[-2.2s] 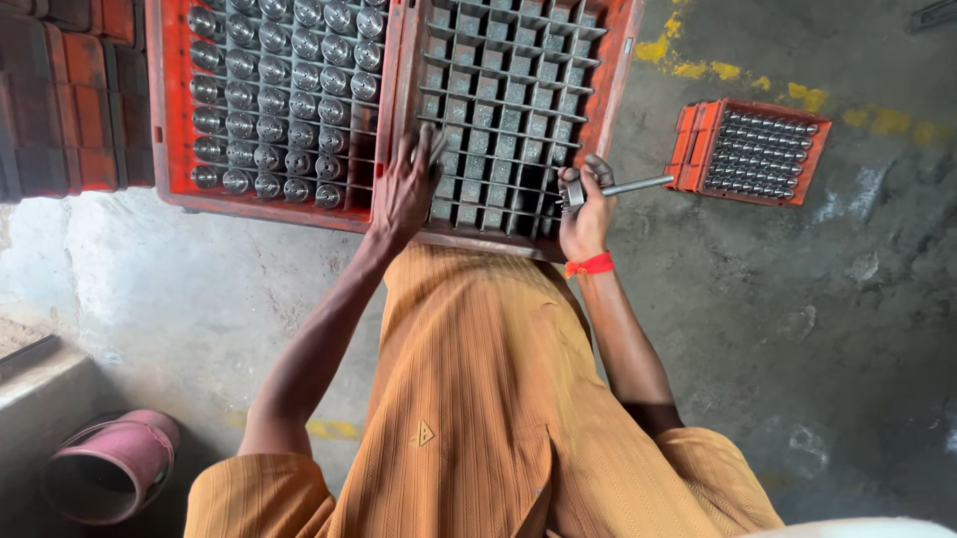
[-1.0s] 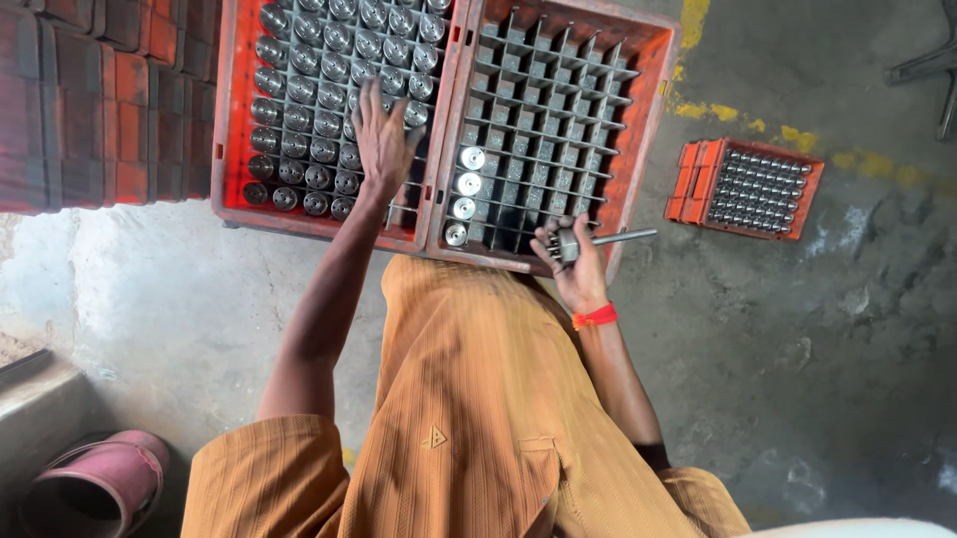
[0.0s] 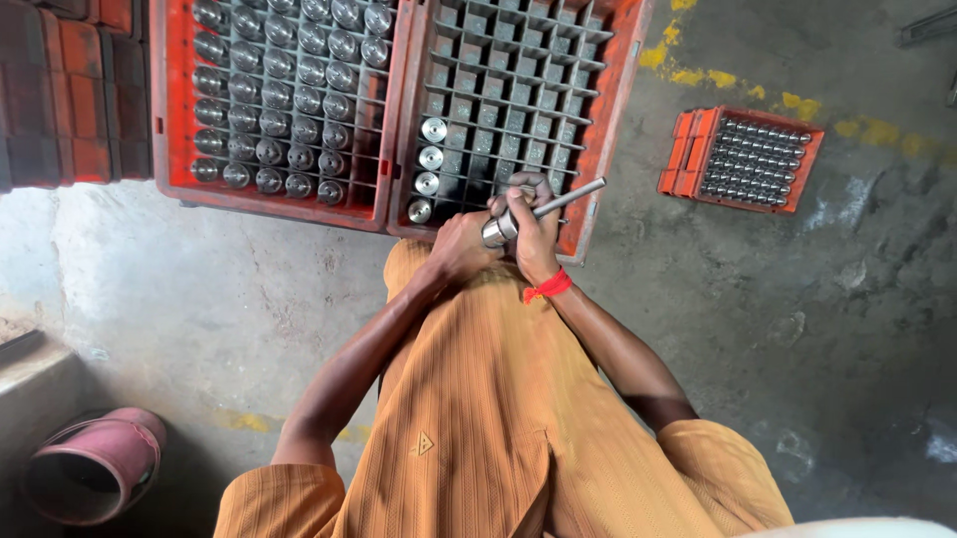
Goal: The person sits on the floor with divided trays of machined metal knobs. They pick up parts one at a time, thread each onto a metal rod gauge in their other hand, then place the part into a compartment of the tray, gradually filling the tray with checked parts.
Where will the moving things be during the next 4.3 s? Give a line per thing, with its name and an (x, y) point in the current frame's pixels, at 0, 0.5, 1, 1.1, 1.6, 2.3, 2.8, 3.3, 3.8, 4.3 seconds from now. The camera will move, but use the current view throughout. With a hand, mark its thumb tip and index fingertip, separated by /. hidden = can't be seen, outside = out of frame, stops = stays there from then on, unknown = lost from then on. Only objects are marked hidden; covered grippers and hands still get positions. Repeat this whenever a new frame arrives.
metal rod gauge: (535, 212) (615, 199) (581, 220) (570, 216) (535, 212) (549, 193) (585, 211) (559, 220) (535, 199) (518, 193)
machined metal knob: (495, 232) (444, 106) (433, 93) stops
machined metal knob: (375, 52) (375, 52) (375, 52) (375, 52) (378, 117) (494, 222) (438, 55) stops
machined metal knob: (378, 19) (378, 19) (378, 19) (378, 19) (378, 19) (378, 19) (378, 19) (378, 19) (417, 146) (485, 213)
left hand: (498, 251)/(493, 232) (438, 122)/(446, 82) (378, 59)/(359, 22) (389, 54)/(363, 15) (408, 128)/(406, 123) (507, 247)/(493, 222) (433, 69)/(445, 51) (391, 21)/outside (447, 151)/(440, 136) (485, 230)/(479, 214)
right hand: (508, 190)/(511, 181) (600, 170)/(602, 164) (590, 192)/(572, 201) (564, 190)/(545, 198) (520, 194)/(517, 189) (530, 170)/(531, 160) (570, 181)/(571, 173) (553, 194)/(535, 200) (519, 180)/(516, 174) (491, 167)/(491, 159)

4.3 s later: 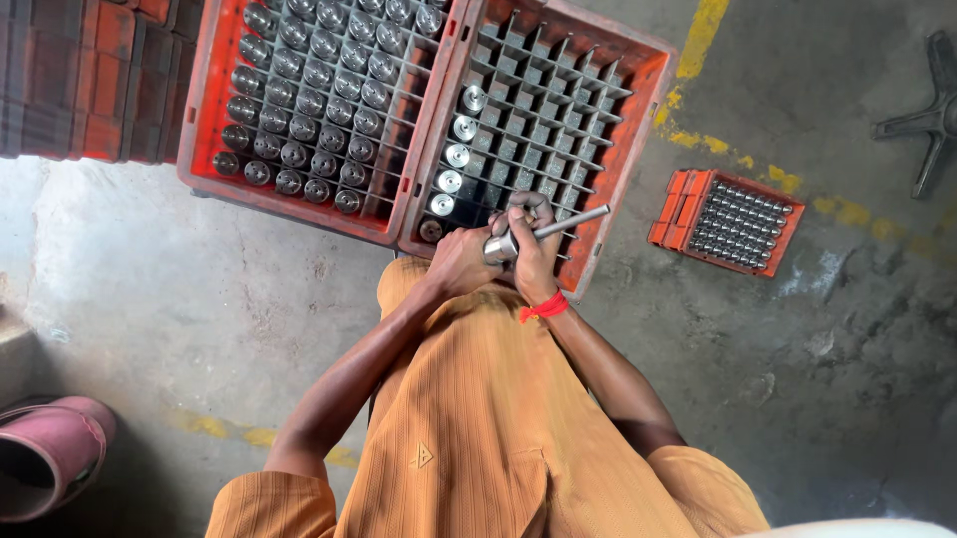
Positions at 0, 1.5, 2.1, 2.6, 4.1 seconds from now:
metal rod gauge: (535, 235) (568, 274) (536, 232) (618, 240) (550, 247)
machined metal knob: (498, 248) (482, 73) stops
machined metal knob: (429, 19) (401, 34) (491, 246) (488, 118) (490, 45)
machined metal knob: outside outside outside outside (452, 150)
left hand: (496, 264)/(492, 248) (426, 50)/(399, 20) (493, 260)/(492, 239) (493, 129)/(483, 90) (468, 147)/(470, 149)
right hand: (512, 208)/(514, 200) (563, 250)/(552, 251) (515, 205)/(520, 198) (608, 209)/(610, 204) (539, 223)/(538, 214)

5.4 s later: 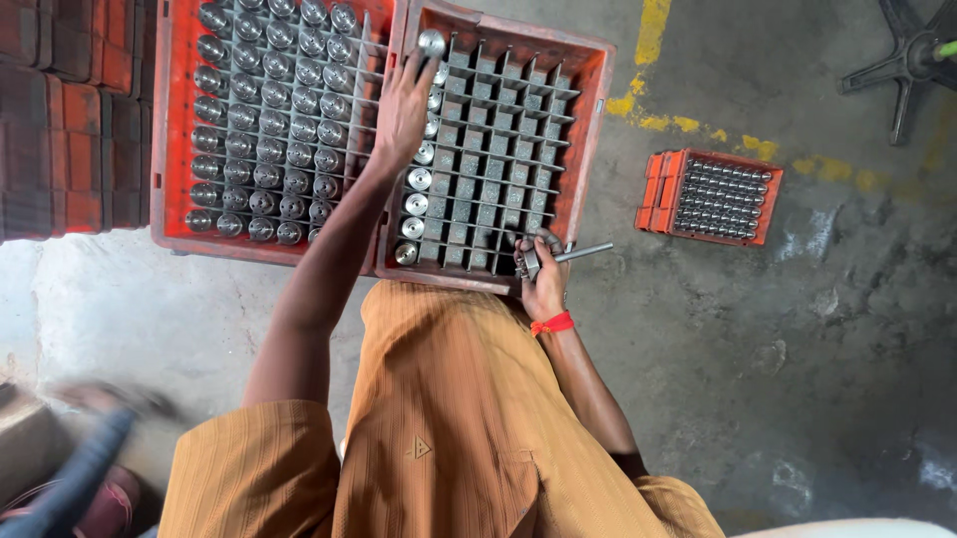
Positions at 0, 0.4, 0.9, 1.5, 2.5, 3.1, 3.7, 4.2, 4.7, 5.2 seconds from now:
metal rod gauge: (553, 260) (561, 270) (531, 259) (525, 233) (561, 266) (528, 262) (509, 262) (563, 254) (532, 259) (519, 262)
machined metal knob: hidden (318, 217) (313, 235) (468, 260) (433, 260) stops
machined metal knob: (323, 212) (323, 212) (323, 212) (323, 212) hidden (313, 210) (479, 285) (437, 237) stops
machined metal knob: (327, 189) (327, 189) (327, 189) (327, 189) (327, 189) (327, 189) (327, 189) (327, 189) (327, 189) (348, 202)
left hand: (411, 80)/(443, 32) (333, 215)/(325, 203) (338, 247)/(304, 230) (474, 269)/(462, 250) (344, 225)/(347, 225) (358, 224)/(344, 203) (487, 303)/(479, 285) (415, 259)/(442, 233) (346, 201)/(325, 168) (382, 218)/(379, 209)
right hand: (539, 234)/(540, 226) (562, 242)/(542, 251) (521, 236)/(506, 248) (503, 215)/(506, 209) (574, 237)/(557, 240) (514, 243)/(506, 245) (486, 243)/(486, 235) (547, 233)/(548, 227) (525, 233)/(509, 243) (505, 245)/(499, 245)

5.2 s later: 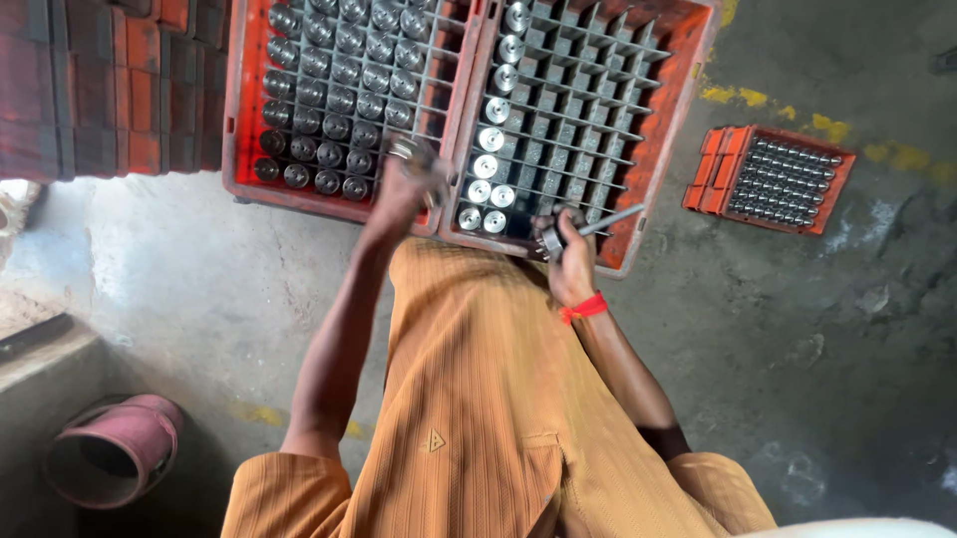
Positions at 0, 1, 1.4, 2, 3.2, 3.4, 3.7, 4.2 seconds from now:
metal rod gauge: (577, 232) (624, 224) (617, 244) (586, 242) (639, 221) (628, 237) (615, 234) (587, 225)
machined metal knob: (411, 155) (507, 183) (509, 174) stops
machined metal knob: (398, 114) (398, 114) (398, 114) (378, 116) (506, 150) (515, 146) stops
machined metal knob: (404, 85) (404, 85) (404, 85) (404, 85) (404, 85) (404, 85) (404, 85) (423, 132)
left hand: (445, 175)/(441, 165) (490, 199)/(510, 168) (421, 160)/(429, 150) (380, 137)/(378, 105) (476, 175)/(519, 142) (463, 144)/(483, 141) (417, 93)/(392, 58) (457, 144)/(449, 145)
right hand: (565, 212)/(558, 212) (610, 200)/(612, 193) (628, 218)/(609, 216) (575, 218)/(566, 219) (627, 195)/(627, 190) (627, 211)/(620, 207) (613, 207)/(595, 216) (572, 207)/(567, 203)

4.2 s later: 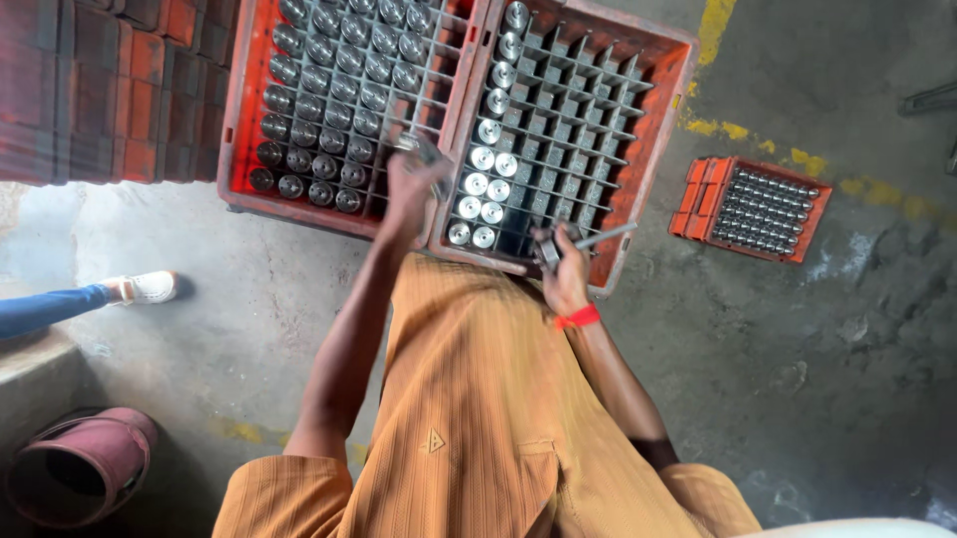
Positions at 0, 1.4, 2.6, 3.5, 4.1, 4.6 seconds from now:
metal rod gauge: (574, 245) (616, 256) (546, 232) (629, 231) (591, 244) (569, 232)
machined metal knob: (417, 149) (518, 139) stops
machined metal knob: (407, 78) hidden (507, 247) (515, 111) (525, 113) (525, 113)
machined metal knob: (413, 48) (413, 48) (413, 48) (413, 48) (413, 48) (477, 194)
left hand: (450, 162)/(443, 163) (429, 76)/(425, 67) (509, 265)/(503, 246) (496, 121)/(537, 96) (435, 53)/(412, 14) (499, 200)/(484, 173)
right hand: (560, 227)/(555, 223) (631, 228)/(611, 231) (524, 208)/(525, 198) (621, 205)/(622, 199) (585, 223)/(564, 231) (552, 210)/(550, 203)

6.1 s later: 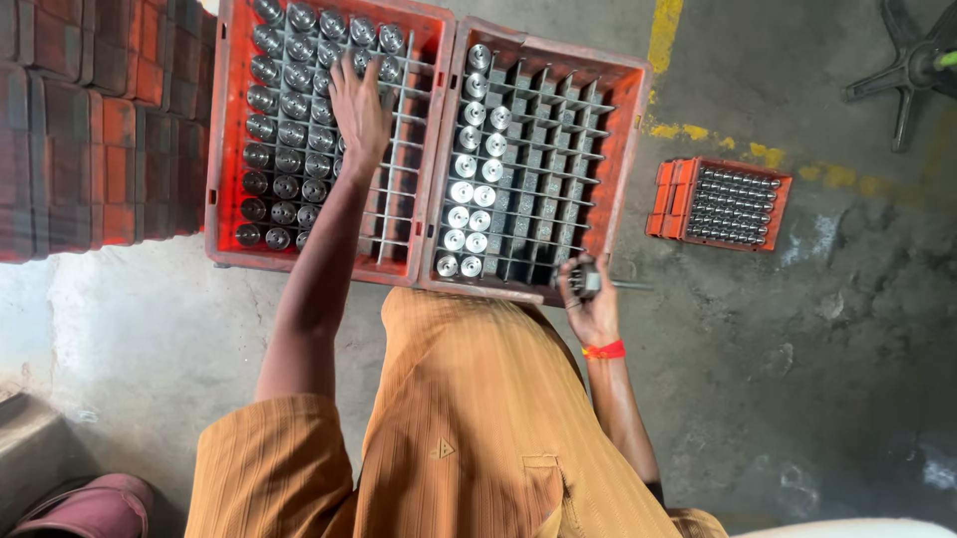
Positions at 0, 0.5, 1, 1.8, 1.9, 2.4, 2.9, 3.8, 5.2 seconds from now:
metal rod gauge: (598, 282) (574, 287) (548, 240) (605, 254) (595, 260) (587, 292) (571, 284) (587, 239) (576, 270)
machined metal knob: (389, 69) (368, 69) (505, 264) (499, 96) (499, 85) (504, 93) stops
machined metal knob: (392, 39) (392, 39) (392, 39) (392, 39) (392, 39) (392, 39) (397, 89) (496, 245) (509, 62)
left hand: (397, 84)/(379, 44) (385, 78)/(371, 45) (511, 279)/(503, 263) (495, 103)/(509, 61) (485, 106)/(516, 69) (403, 55)/(373, 13) (431, 100)/(411, 92) (515, 261)/(499, 231) (339, 250)/(313, 239)
right hand: (605, 257)/(587, 263) (567, 263)/(555, 263) (529, 222)/(531, 215) (591, 227)/(592, 223) (580, 234)/(581, 229) (587, 267)/(570, 273) (563, 264)/(552, 266) (569, 216)/(571, 209) (563, 247)/(550, 257)

